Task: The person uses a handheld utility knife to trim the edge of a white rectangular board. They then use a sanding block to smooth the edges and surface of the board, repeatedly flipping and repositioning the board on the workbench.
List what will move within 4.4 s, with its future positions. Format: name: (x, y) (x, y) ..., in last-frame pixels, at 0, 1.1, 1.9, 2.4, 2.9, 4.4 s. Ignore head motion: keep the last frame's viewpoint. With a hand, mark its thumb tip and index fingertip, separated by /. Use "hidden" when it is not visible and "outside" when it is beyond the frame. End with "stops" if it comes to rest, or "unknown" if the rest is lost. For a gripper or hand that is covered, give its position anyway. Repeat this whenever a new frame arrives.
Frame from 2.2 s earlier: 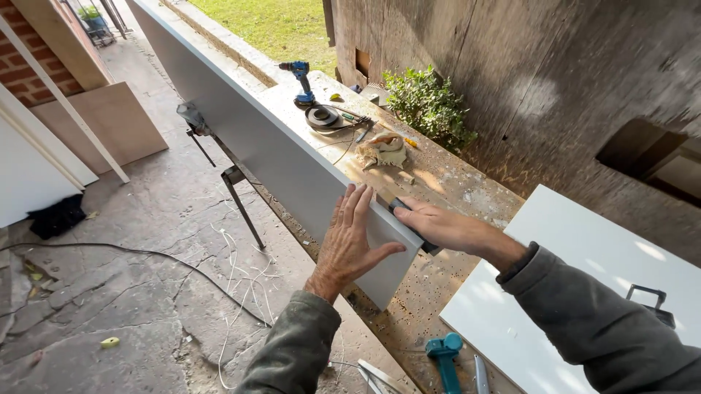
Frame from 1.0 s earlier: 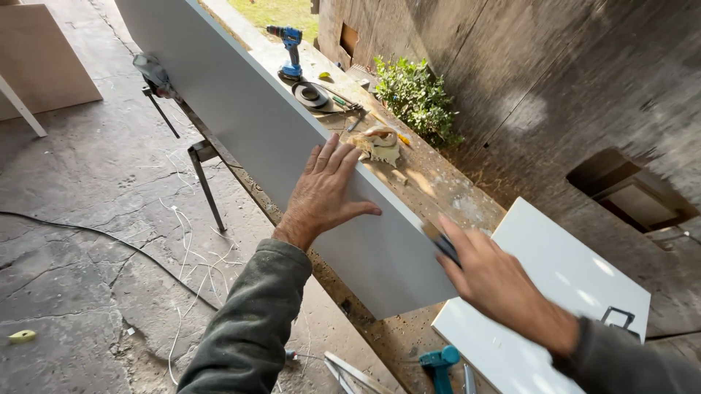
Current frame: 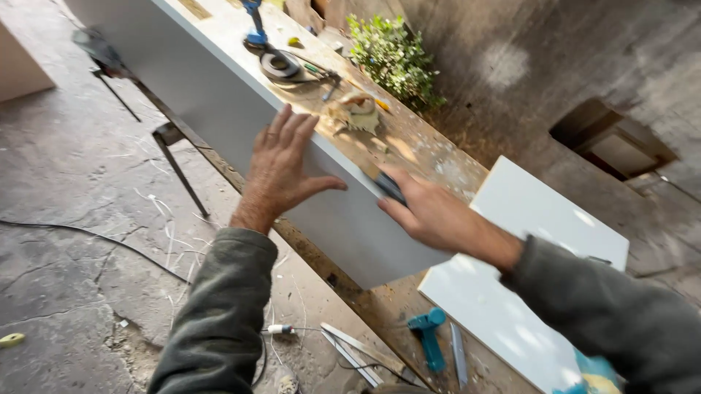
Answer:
wooden sanding block with dark sandpaper: (388, 185) (527, 249) (453, 210) (410, 148) (300, 84) outside
left hand: (345, 195)/(315, 118) (469, 325)/(467, 265) (403, 209)/(378, 185) (322, 123)/(315, 93) (272, 86)/(269, 48) outside
right hand: (382, 205)/(384, 169) (519, 261)/(517, 250) (447, 224)/(449, 198) (408, 167)/(407, 144) (292, 117)/(293, 104) outside

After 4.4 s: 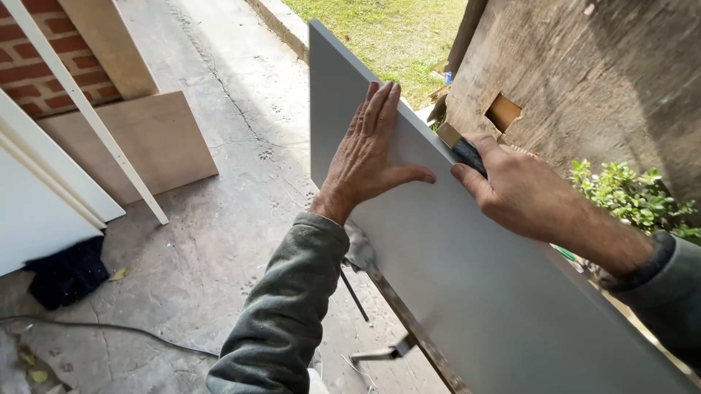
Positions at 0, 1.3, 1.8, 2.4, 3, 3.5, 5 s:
wooden sanding block with dark sandpaper: (464, 150) (346, 34) (338, 21) (527, 235) (608, 322) (545, 229) outside
left hand: (436, 185)/(396, 86) (357, 107)/(312, 26) (360, 106)/(316, 24) (371, 122)/(378, 78) (384, 149)/(382, 101) (484, 245)/(466, 188) outside
right hand: (458, 172)/(472, 141) (340, 44)/(359, 51) (344, 23)/(347, 40) (533, 242)/(529, 211) (621, 347)/(609, 306) (561, 259)/(553, 265) outside

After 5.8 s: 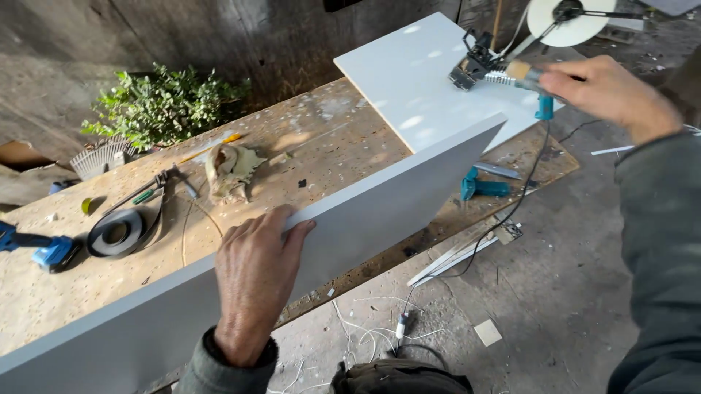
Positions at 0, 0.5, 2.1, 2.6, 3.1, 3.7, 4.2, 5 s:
wooden sanding block with dark sandpaper: (533, 77) (432, 148) (274, 220) (384, 160) (535, 88) (562, 236) (498, 144) outside
left hand: (314, 225)/(297, 217) (290, 190)/(301, 204) (208, 238)/(219, 225) (201, 234)/(233, 230) unknown
right hand: (539, 94)/(538, 80) (422, 172)/(423, 139) (287, 224)/(276, 212) (377, 178)/(393, 155) (528, 117)/(547, 86) (556, 254)/(577, 234) (494, 172)/(502, 146) outside

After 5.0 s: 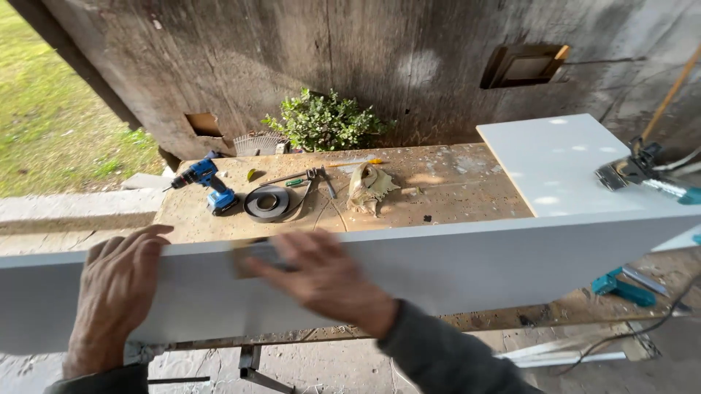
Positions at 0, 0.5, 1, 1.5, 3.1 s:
wooden sanding block with dark sandpaper: (264, 257) (439, 234) (202, 257) (488, 228) (464, 240)
left hand: (163, 244)/(174, 239) (131, 234)/(161, 237) (112, 243)/(153, 243) (107, 246)/(146, 246) (117, 249)/(154, 243)
right hand: (282, 269)/(250, 258) (436, 243)/(425, 238) (236, 264)/(194, 254) (484, 261)/(466, 229) (465, 241)/(454, 241)

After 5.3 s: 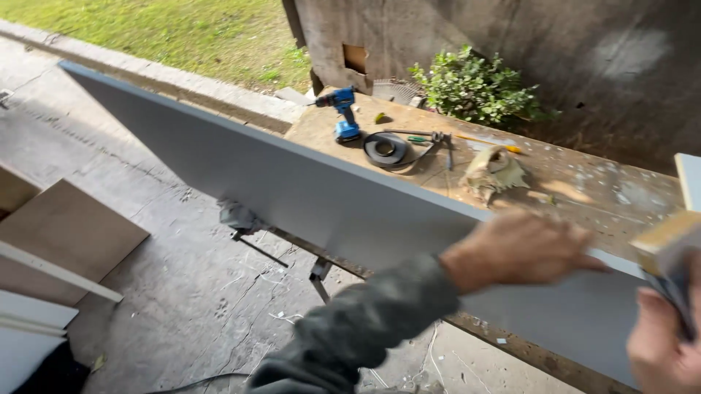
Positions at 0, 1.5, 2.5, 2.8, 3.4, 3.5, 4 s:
wooden sanding block with dark sandpaper: (674, 263) (291, 163) (162, 94) (187, 112) (82, 75) (41, 61) (217, 115)
left hand: (600, 271)/(567, 242) (160, 106)/(178, 111) (141, 90)/(143, 90) (114, 72)/(129, 82) (5, 51)/(77, 58) (3, 53)/(69, 50) outside/(59, 37)
right hand: (611, 275)/(649, 240) (301, 186)/(274, 160) (178, 119)/(146, 87) (205, 136)/(174, 103) (100, 100)/(68, 69) (66, 87)/(38, 60) (217, 134)/(201, 114)

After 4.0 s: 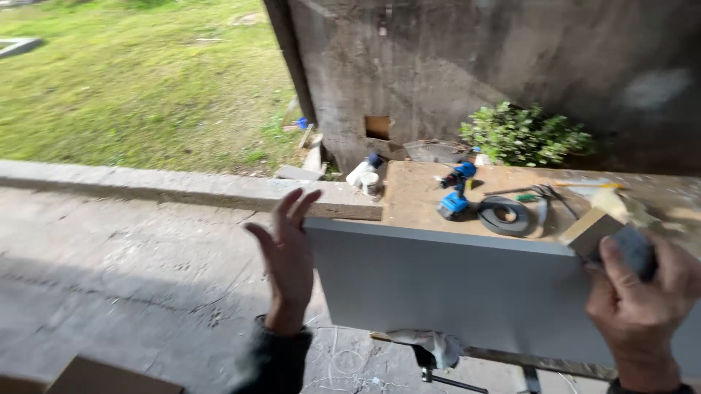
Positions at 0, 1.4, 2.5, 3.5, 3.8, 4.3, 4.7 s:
wooden sanding block with dark sandpaper: (610, 244) (300, 217) (556, 242) outside outside outside outside
left hand: (249, 226)/(305, 190) (243, 231)/(305, 195) (339, 245)/(327, 196) outside outside (563, 275)/(516, 255) (324, 262)/(299, 241)
right hand: (585, 264)/(574, 246) (317, 248)/(289, 219) (545, 272)/(543, 234) outside outside outside outside

